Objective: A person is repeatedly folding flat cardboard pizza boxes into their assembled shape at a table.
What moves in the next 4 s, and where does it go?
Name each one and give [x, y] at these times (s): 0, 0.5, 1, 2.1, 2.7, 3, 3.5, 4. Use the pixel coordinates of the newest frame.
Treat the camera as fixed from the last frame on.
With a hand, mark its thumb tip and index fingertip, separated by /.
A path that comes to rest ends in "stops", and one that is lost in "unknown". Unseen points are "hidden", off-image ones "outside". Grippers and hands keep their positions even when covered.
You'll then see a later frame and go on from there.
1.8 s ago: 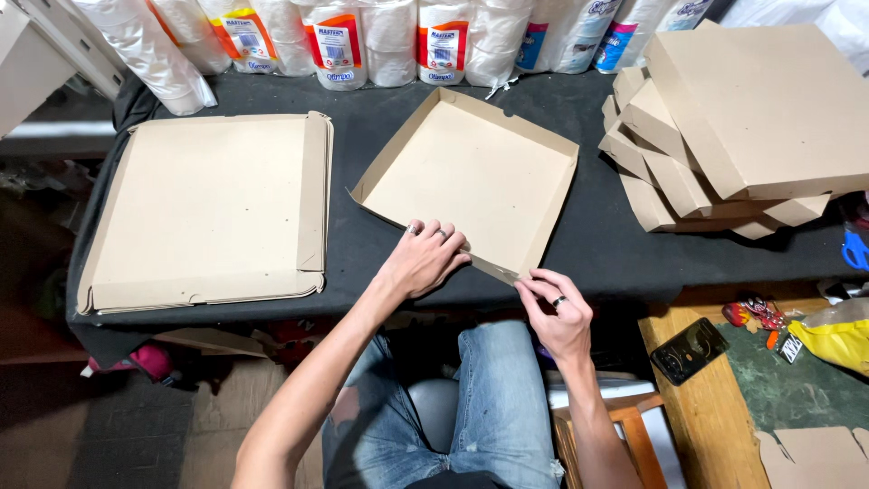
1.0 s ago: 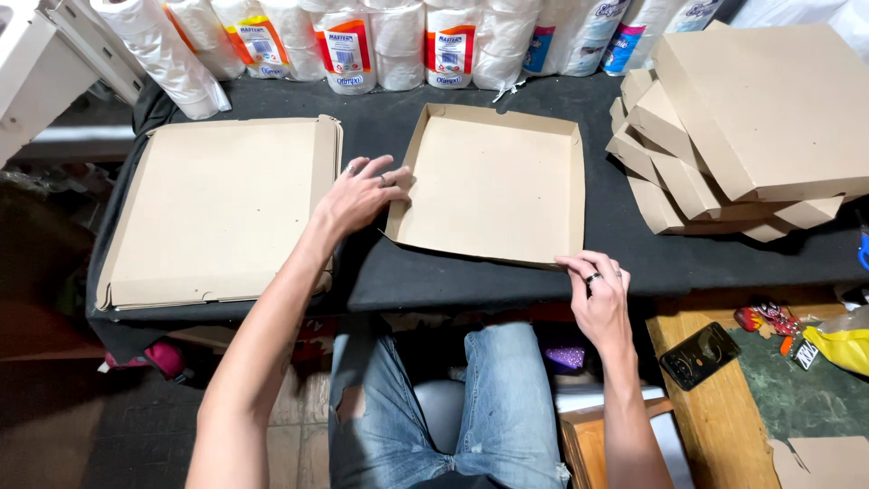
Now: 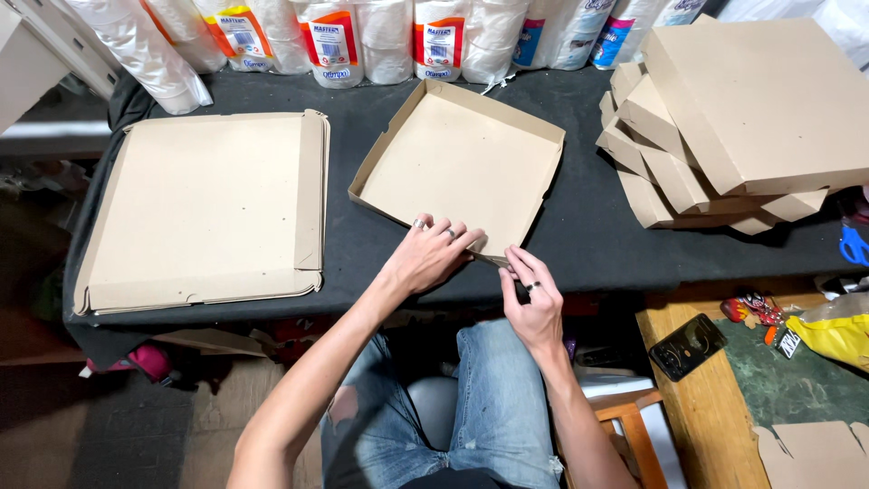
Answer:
brown cardboard pizza box: [462, 170] [523, 243] [670, 221] [796, 79] [780, 87] stops
left hand: [478, 256]/[477, 233] [573, 355]/[582, 347] [437, 342]/[435, 304] [386, 358]/[392, 343] [304, 300]/[307, 279] [293, 290]/[300, 264] [234, 283]/[250, 264] [238, 264]/[243, 256]
right hand: [504, 269]/[503, 254] [520, 354]/[532, 327] [591, 376]/[594, 332] outside [470, 389]/[475, 391] [473, 378]/[478, 379] stops

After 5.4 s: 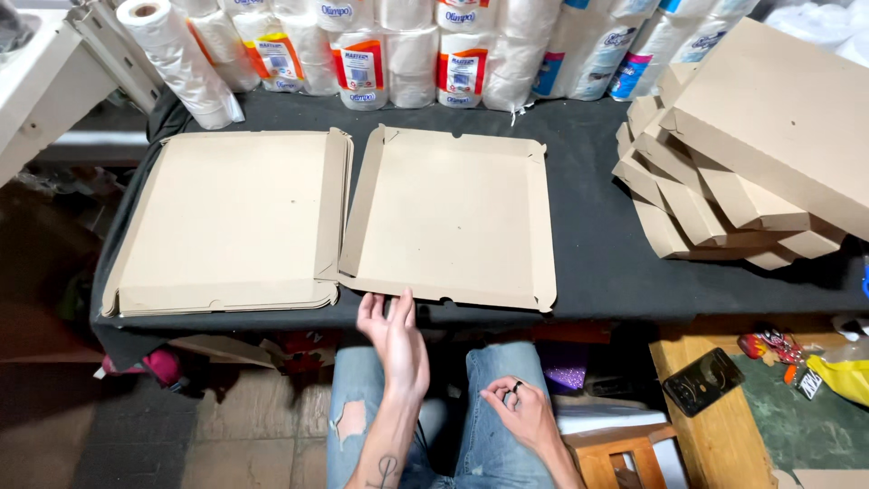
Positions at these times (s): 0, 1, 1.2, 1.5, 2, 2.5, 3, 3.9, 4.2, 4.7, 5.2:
brown cardboard pizza box: [452, 217] [450, 204] [451, 205] [451, 203] [451, 203] [463, 205] [479, 199] [482, 197] [493, 204] [468, 192] [477, 196]
left hand: [406, 295]/[376, 295] [435, 269]/[432, 273] [463, 271]/[463, 269] [519, 269]/[511, 278] [510, 267]/[508, 272] [360, 242]/[381, 236] [469, 270]/[452, 259] [375, 214]/[395, 200] [435, 259]/[422, 231] [469, 265]/[448, 253] [385, 203]/[394, 196]
right hand: [486, 394]/[493, 396] [536, 286]/[545, 283] [542, 283]/[554, 282] [543, 283]/[555, 278] [532, 280]/[535, 271] [567, 264]/[564, 249] [502, 296]/[513, 295] [562, 279]/[563, 270] [517, 293]/[525, 279] [515, 285]/[519, 277] [549, 281]/[548, 277]

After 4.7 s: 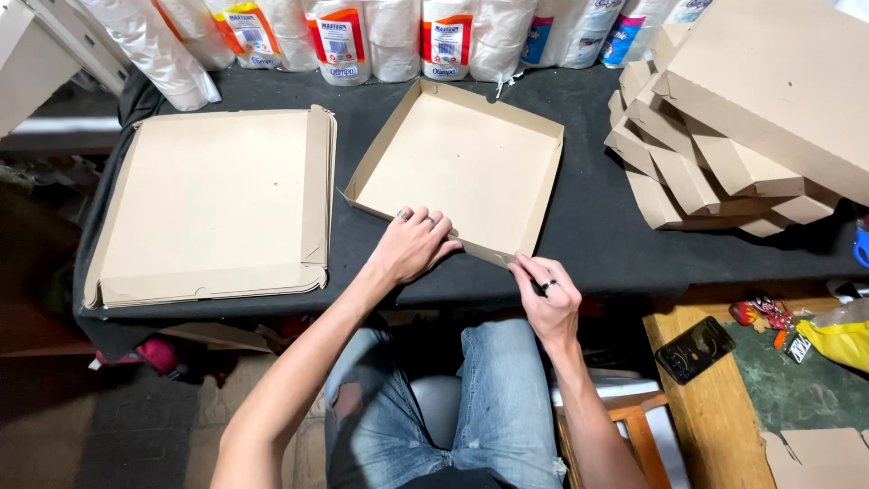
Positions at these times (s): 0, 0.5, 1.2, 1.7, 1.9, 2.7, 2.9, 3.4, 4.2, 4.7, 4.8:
brown cardboard pizza box: [459, 170] [468, 175] [467, 166] [461, 170] [454, 174] [762, 259] outside outside [587, 79] stops
left hand: [462, 244]/[440, 233] [375, 184]/[383, 177] [468, 246]/[447, 234] [468, 245]/[454, 234] [495, 266]/[493, 251] [461, 398]/[461, 371] [492, 335]/[470, 242] [425, 350]/[427, 348] [297, 300]/[294, 278] [317, 283]/[300, 266] [317, 284]/[297, 263]
right hand: [510, 263]/[514, 255] [544, 258]/[543, 254] [499, 265]/[504, 261] [503, 264]/[498, 251] [509, 293]/[519, 273] [577, 383]/[603, 351] [681, 340]/[702, 300] [833, 157]/[846, 187] [513, 343]/[516, 337] [472, 376]/[474, 376] [471, 377]/[473, 375]

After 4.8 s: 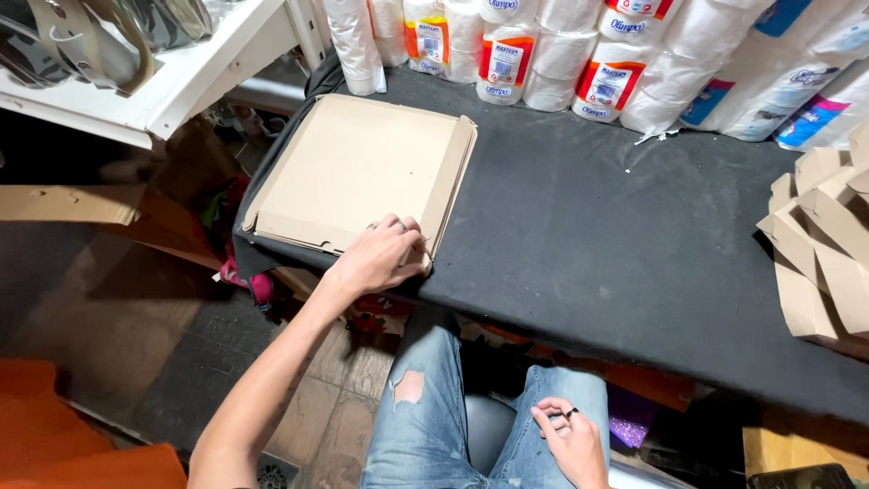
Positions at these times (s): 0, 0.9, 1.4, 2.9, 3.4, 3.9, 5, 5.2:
brown cardboard pizza box: [364, 177] [364, 148] [419, 107] [547, 206] [574, 222] [592, 216] [609, 221] [618, 225]
left hand: [425, 271]/[414, 247] [356, 165]/[370, 155] [381, 197]/[389, 216] [535, 274]/[529, 275] [477, 256]/[496, 251] [568, 289]/[559, 283] [492, 215]/[509, 216] [528, 246]/[526, 234]
right hand: [535, 412]/[536, 411] [536, 412]/[535, 411] [537, 410]/[537, 411] [635, 300]/[643, 295] [684, 301]/[682, 290] [598, 328]/[610, 327] [684, 334]/[672, 320] [648, 323]/[683, 306]

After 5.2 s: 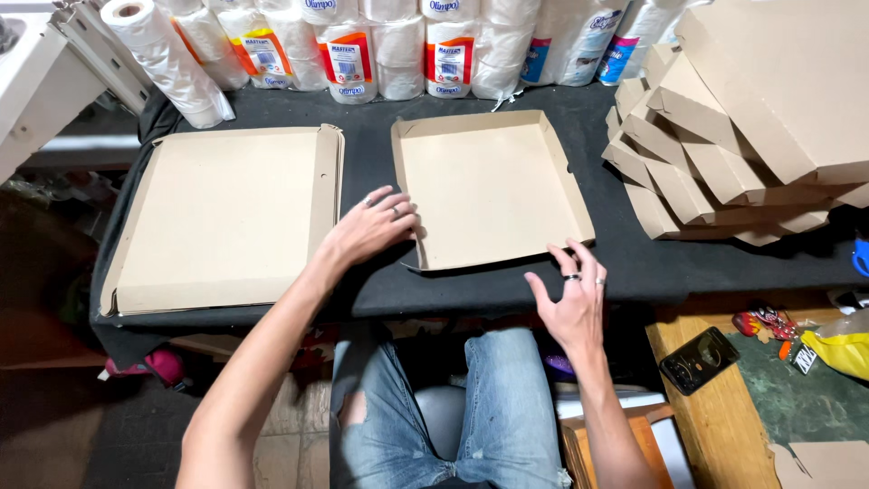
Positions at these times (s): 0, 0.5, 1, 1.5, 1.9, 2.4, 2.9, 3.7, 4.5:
brown cardboard pizza box: [492, 190] [461, 187] [463, 187] [492, 191] [465, 186] [464, 183] [512, 229] [867, 107] [860, 61]
left hand: [420, 233]/[415, 222] [481, 262]/[466, 259] [449, 246]/[454, 243] [415, 236]/[414, 219] [475, 265]/[454, 247] [482, 273]/[468, 252] [556, 333]/[562, 325] [523, 353]/[514, 267] [391, 361]/[397, 338]
right hand: [538, 270]/[560, 245] [515, 280]/[521, 277] [513, 278]/[511, 273] [541, 268]/[545, 258] [508, 280]/[515, 278] [508, 276]/[511, 274] [545, 342]/[556, 325] [867, 269]/outside outside

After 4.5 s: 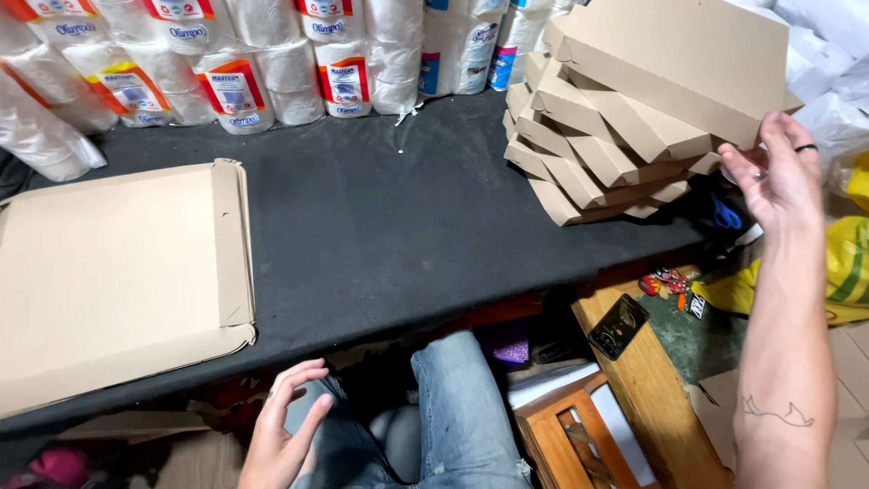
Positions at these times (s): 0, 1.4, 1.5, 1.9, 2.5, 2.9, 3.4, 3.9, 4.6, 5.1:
brown cardboard pizza box: [675, 61] [634, 71] stops
brown cardboard pizza box: [119, 278] [119, 278] [119, 278] [119, 278] [106, 282] [100, 284] [97, 269] [47, 149] [347, 240] [347, 236]
left hand: [326, 400]/[329, 374] [232, 349]/[221, 341] [234, 354]/[223, 329] [237, 351]/[223, 334] [217, 343]/[232, 320] [215, 350]/[246, 352] [78, 324]/[98, 296] [43, 259]/outside [335, 309]/[310, 301] [346, 321]/[350, 317]
right hand: [775, 112]/[777, 120] [439, 403]/[442, 400] [441, 395]/[446, 389] [444, 394]/[447, 392] [446, 393]/[449, 392] [446, 392]/[449, 391] [444, 390]/[447, 390] [446, 391]/[448, 391] [448, 390]/[451, 391] [458, 309]/[458, 305]

